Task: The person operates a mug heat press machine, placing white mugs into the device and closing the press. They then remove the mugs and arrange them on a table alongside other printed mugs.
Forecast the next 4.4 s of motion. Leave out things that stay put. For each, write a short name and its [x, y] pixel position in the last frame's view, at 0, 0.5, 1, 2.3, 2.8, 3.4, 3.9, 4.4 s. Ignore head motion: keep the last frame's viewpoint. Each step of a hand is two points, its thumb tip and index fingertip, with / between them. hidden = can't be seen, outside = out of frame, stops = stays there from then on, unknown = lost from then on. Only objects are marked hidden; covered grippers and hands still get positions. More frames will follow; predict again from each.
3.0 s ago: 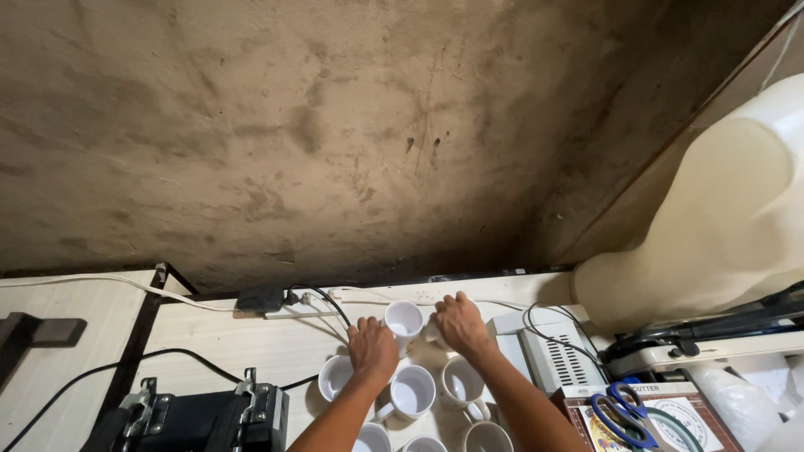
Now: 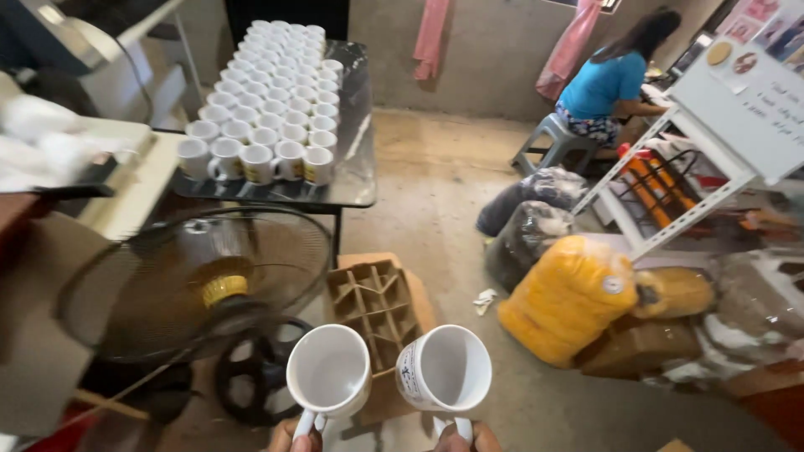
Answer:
white mug with yellow print: hidden [375, 301] [367, 218] [345, 126] [330, 65] [312, 48] [303, 34] [302, 34]
white mug with dark print: hidden hidden [447, 184] [379, 45] [342, 53] [324, 65] [317, 56] [319, 47]

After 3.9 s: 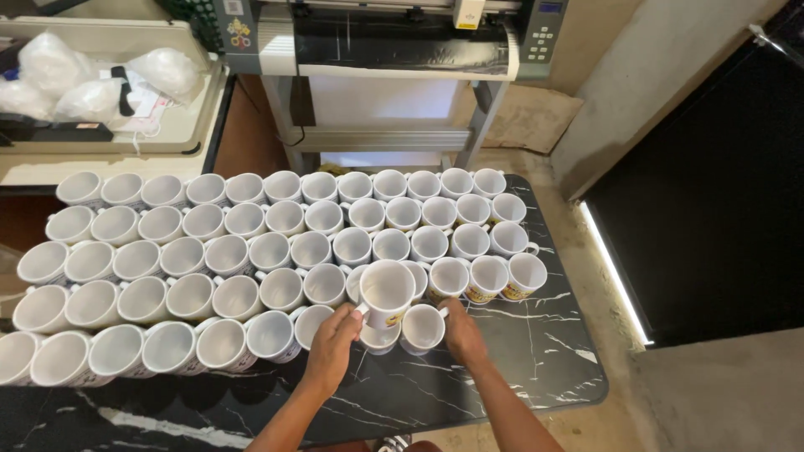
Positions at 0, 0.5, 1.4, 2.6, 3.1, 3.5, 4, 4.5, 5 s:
white mug with yellow print: [386, 293] [395, 289] [463, 304] [460, 320] [461, 333] [453, 333] [454, 334] [472, 323] [485, 310]
white mug with dark print: [422, 329] [426, 329] [528, 312] [512, 309] [522, 303] [522, 303] [522, 303] [524, 313] [524, 312]
left hand: [354, 314]/[357, 332] [365, 309]/[367, 328] [434, 315]/[431, 333] [428, 316]/[420, 335] [455, 367]/[464, 358] [446, 376]/[446, 365] [454, 362]/[448, 297] [480, 347]/[470, 299] [497, 332]/[476, 283]
right hand: [448, 315]/[443, 308] [418, 355]/[451, 318] [509, 325]/[552, 304] [525, 326]/[524, 315] [456, 337]/[487, 316] [461, 357]/[457, 304] [483, 333]/[479, 301] [532, 336]/[531, 335] [527, 334]/[528, 329]

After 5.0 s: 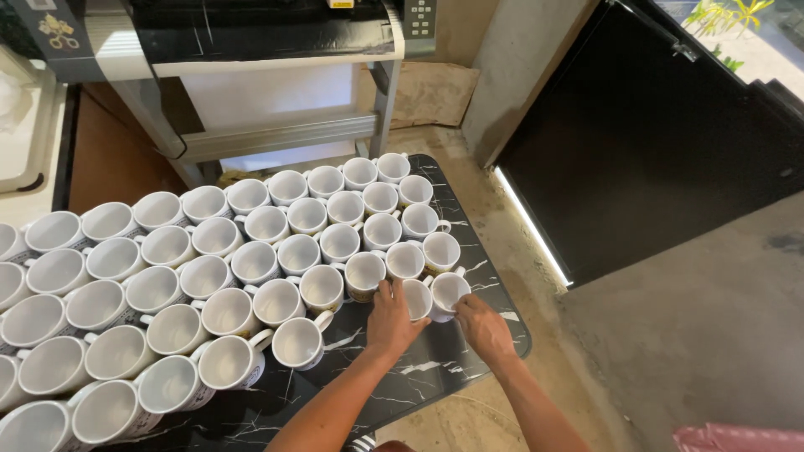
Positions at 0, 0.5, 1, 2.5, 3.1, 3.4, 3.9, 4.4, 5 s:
white mug with dark print: [298, 344] [298, 344] [297, 338] [375, 309] [371, 312] [371, 312] [371, 312] [371, 312] [361, 316]
white mug with dark print: [229, 363] [229, 363] [229, 363] [229, 363] [225, 361] [286, 351] [320, 322] [323, 324] [312, 334]
left hand: [426, 321]/[398, 276] [416, 329]/[389, 284] [292, 372]/[291, 354] [370, 335]/[370, 324] [242, 400]/[245, 378] [299, 382]/[302, 372] [330, 350]/[334, 339] [324, 356]/[334, 339] [275, 367]/[273, 347]
right hand: [455, 316]/[456, 311] [459, 312]/[456, 300] [327, 372]/[322, 339] [387, 353]/[389, 344] [339, 371]/[340, 363] [353, 377]/[353, 369] [360, 380]/[359, 372] [366, 336]/[367, 331] [340, 343]/[340, 328]

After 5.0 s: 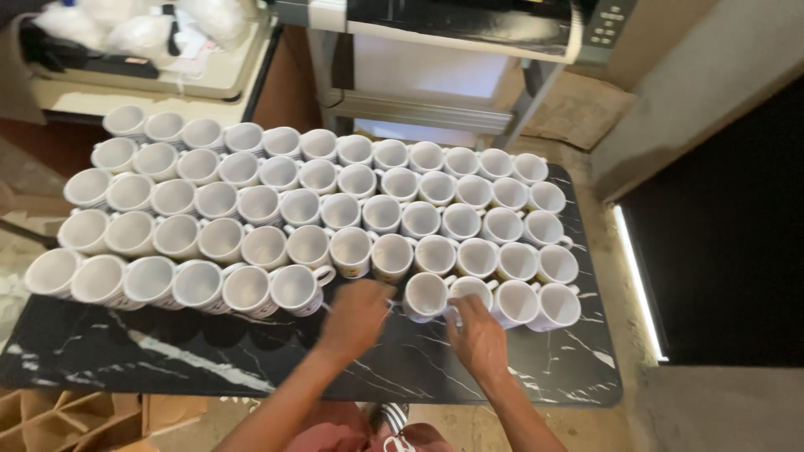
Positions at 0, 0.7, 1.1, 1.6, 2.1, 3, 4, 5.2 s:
white mug with dark print: [295, 289] [349, 300] [390, 288] [393, 287] [389, 286] stops
white mug with dark print: [249, 290] [249, 290] [249, 290] [249, 290] [249, 290] [249, 290] [320, 296] [347, 286]
white mug with dark print: [200, 285] [200, 285] [200, 285] [200, 285] [200, 285] [200, 285] [206, 281] [285, 294]
left hand: [386, 312]/[389, 295] [341, 329]/[347, 323] [383, 317]/[386, 313] [385, 315]/[394, 308] [383, 316]/[395, 302] [384, 324]/[385, 306] [218, 311]/[217, 298] [279, 325]/[285, 318]
right hand: [449, 314]/[453, 300] [362, 335]/[364, 320] [423, 326]/[433, 299] [425, 315]/[427, 307] [423, 315]/[425, 307] [447, 322]/[459, 295] [329, 324]/[329, 313] [344, 311]/[351, 301]

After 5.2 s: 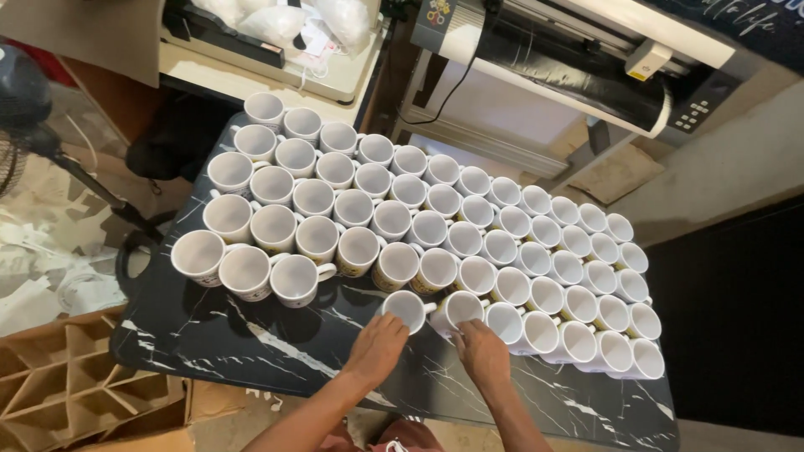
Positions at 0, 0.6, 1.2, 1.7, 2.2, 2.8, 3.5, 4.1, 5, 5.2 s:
white mug with dark print: [403, 311] [426, 304] [417, 306] [417, 304] stops
white mug with dark print: [295, 279] [295, 279] [288, 277] [355, 300] [379, 299] [383, 294] [377, 297] [374, 300] [388, 288] [387, 288]
white mug with dark print: [246, 272] [246, 272] [246, 272] [246, 272] [246, 272] [246, 272] [241, 272] [314, 290] [344, 282] [341, 283]
left hand: [397, 342]/[404, 336] [426, 331]/[432, 325] [300, 305]/[295, 291] [355, 326]/[360, 315] [382, 325]/[385, 324] [384, 319]/[390, 312] [258, 296]/[246, 279] [317, 314]/[322, 307] [338, 317]/[347, 294] [327, 327]/[344, 297]
right hand: [453, 336]/[459, 327] [458, 337]/[463, 333] [446, 333]/[451, 324] [421, 327]/[423, 309] [413, 331]/[420, 333] [415, 329]/[422, 330] [412, 331]/[416, 319] [383, 314]/[386, 303] [370, 309]/[376, 302] [369, 309]/[376, 303]

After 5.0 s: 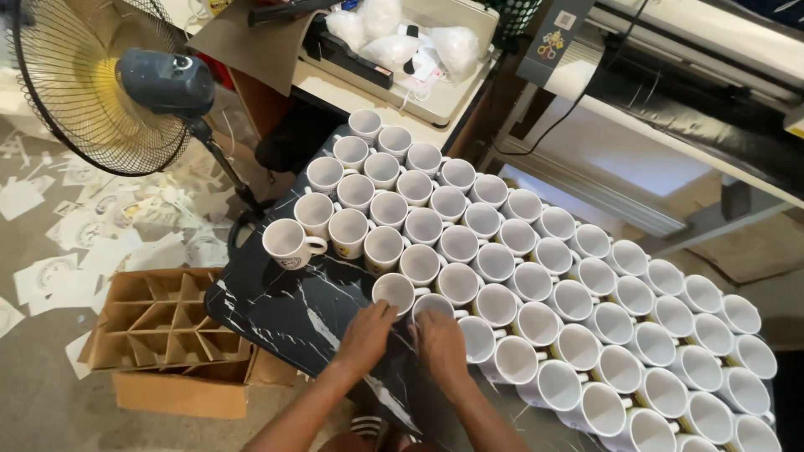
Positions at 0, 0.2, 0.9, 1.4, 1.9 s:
white mug with dark print: [432, 313] [431, 312] [396, 295] [419, 308] [417, 305]
white mug with dark print: [288, 242] [288, 242] [291, 245] [338, 270] [347, 270]
left hand: [379, 327]/[393, 308] [367, 333]/[389, 309] [283, 267]/[281, 259] [328, 292]/[324, 283] [342, 293]/[336, 281]
right hand: [409, 327]/[417, 322] [408, 328]/[416, 324] [413, 321]/[418, 318] [400, 321]/[407, 318] [397, 317]/[403, 316]

